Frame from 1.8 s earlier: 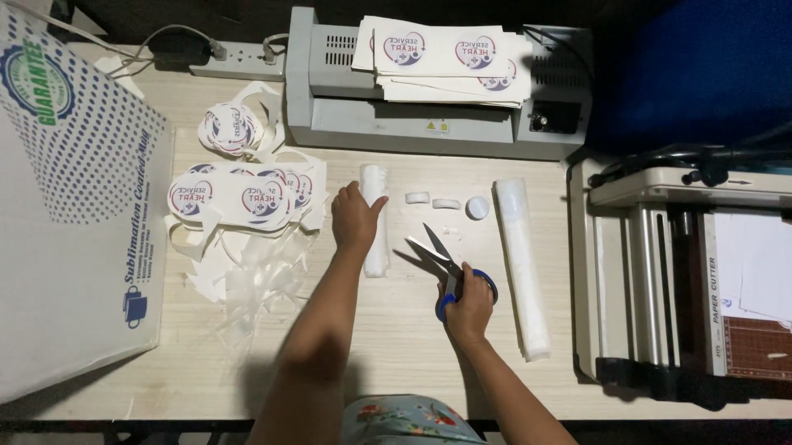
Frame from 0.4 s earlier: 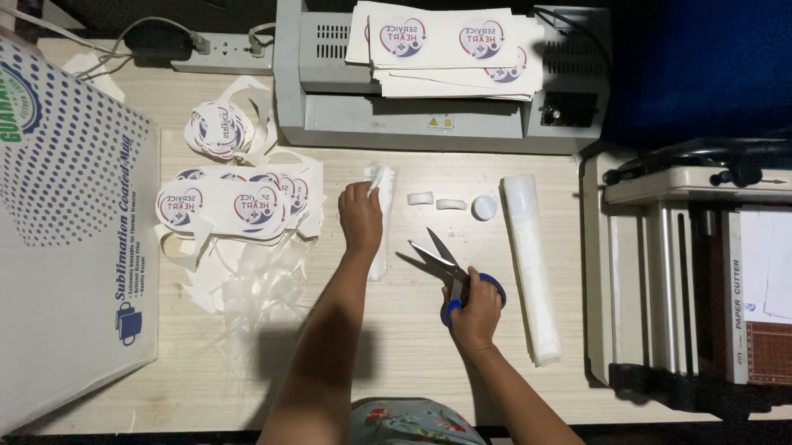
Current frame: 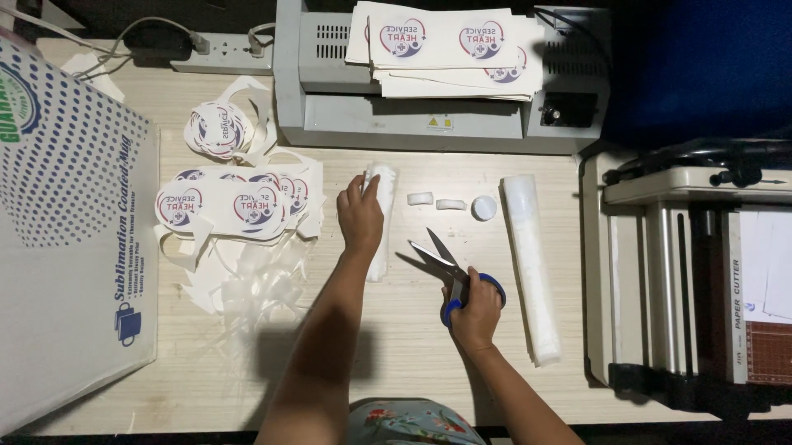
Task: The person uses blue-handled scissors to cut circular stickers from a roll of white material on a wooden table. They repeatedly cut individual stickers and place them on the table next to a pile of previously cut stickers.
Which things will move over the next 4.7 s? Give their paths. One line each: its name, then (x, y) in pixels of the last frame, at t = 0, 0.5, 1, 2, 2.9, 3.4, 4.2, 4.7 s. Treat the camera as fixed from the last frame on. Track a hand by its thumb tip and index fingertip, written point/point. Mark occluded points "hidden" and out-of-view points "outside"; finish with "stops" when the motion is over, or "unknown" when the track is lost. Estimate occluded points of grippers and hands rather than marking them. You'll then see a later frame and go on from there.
blue-handled scissors: (459, 274) (461, 274) (459, 272) (544, 268) (556, 262) (543, 249) (519, 287) (511, 274)
translucent sticker strip with white lettering: hidden hidden hidden (541, 245) (518, 268) (461, 269) (411, 261) (429, 271)
left hand: (372, 198)/(378, 179) (373, 192)/(369, 169) (396, 198)/(386, 176) (405, 239)/(394, 213) (479, 268)/(467, 235) (462, 293)/(477, 280) (430, 302)/(433, 300) (412, 316)/(440, 277)
right hand: (448, 290)/(472, 268) (447, 288)/(472, 266) (445, 288)/(472, 265) (535, 293)/(554, 264) (527, 277)/(553, 252) (529, 255)/(529, 230) (500, 327)/(493, 272) (464, 312)/(486, 258)

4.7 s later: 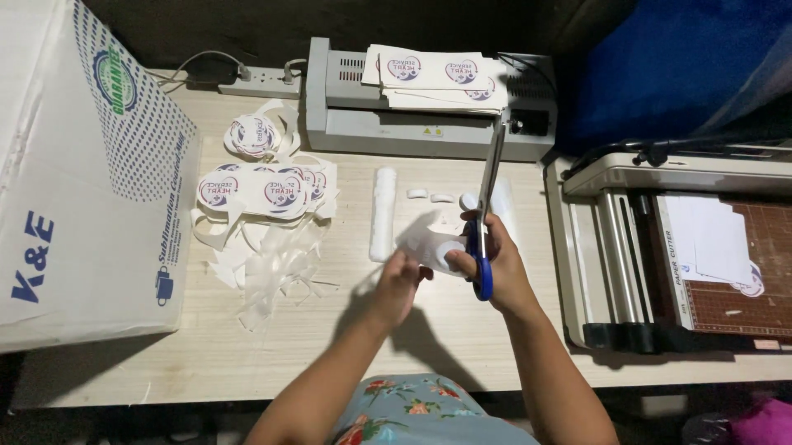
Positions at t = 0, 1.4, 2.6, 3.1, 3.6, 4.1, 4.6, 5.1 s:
blue-handled scissors: (483, 222) (425, 274) (424, 278) (426, 294) (485, 233) (479, 220) (465, 239) (440, 283)
translucent sticker strip with white lettering: (421, 240) (373, 212) (380, 221) (359, 207) (375, 232) (351, 249) stops
small film piece with round white sticker: hidden hidden hidden (403, 211) (452, 236) (452, 246) (411, 219) (420, 230)
left hand: (409, 268)/(430, 250) (397, 215)/(404, 210) (401, 223)/(408, 218) (387, 208)/(386, 201) (415, 232)/(412, 227) (452, 264)/(448, 263) (406, 218)/(410, 223) (419, 229)/(421, 237)
right hand: (450, 253)/(464, 218) (428, 321)/(409, 271) (408, 300)/(412, 276) (444, 319)/(412, 301) (457, 240)/(475, 228) (460, 244)/(465, 217) (445, 291)/(448, 230) (444, 355)/(419, 275)

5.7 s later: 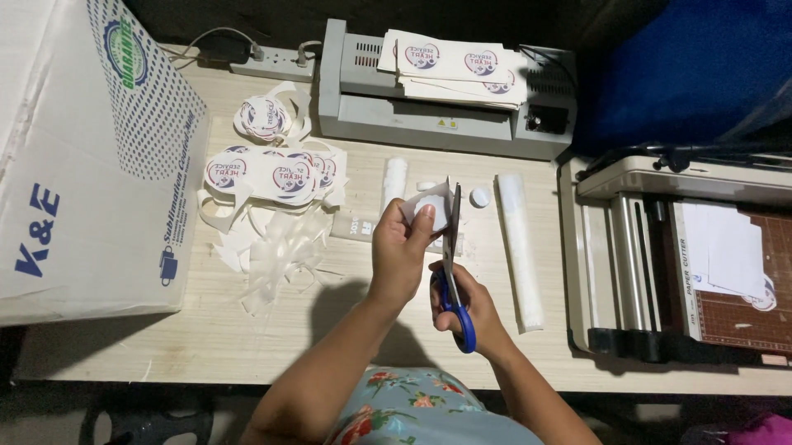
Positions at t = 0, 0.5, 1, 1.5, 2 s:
left hand: (429, 208)/(430, 220) (439, 216)/(444, 211) (443, 217)/(448, 210) (445, 221)/(451, 218) (443, 221)/(450, 211)
right hand: (444, 328)/(428, 269) (452, 331)/(429, 262) (454, 323)/(433, 257) stops

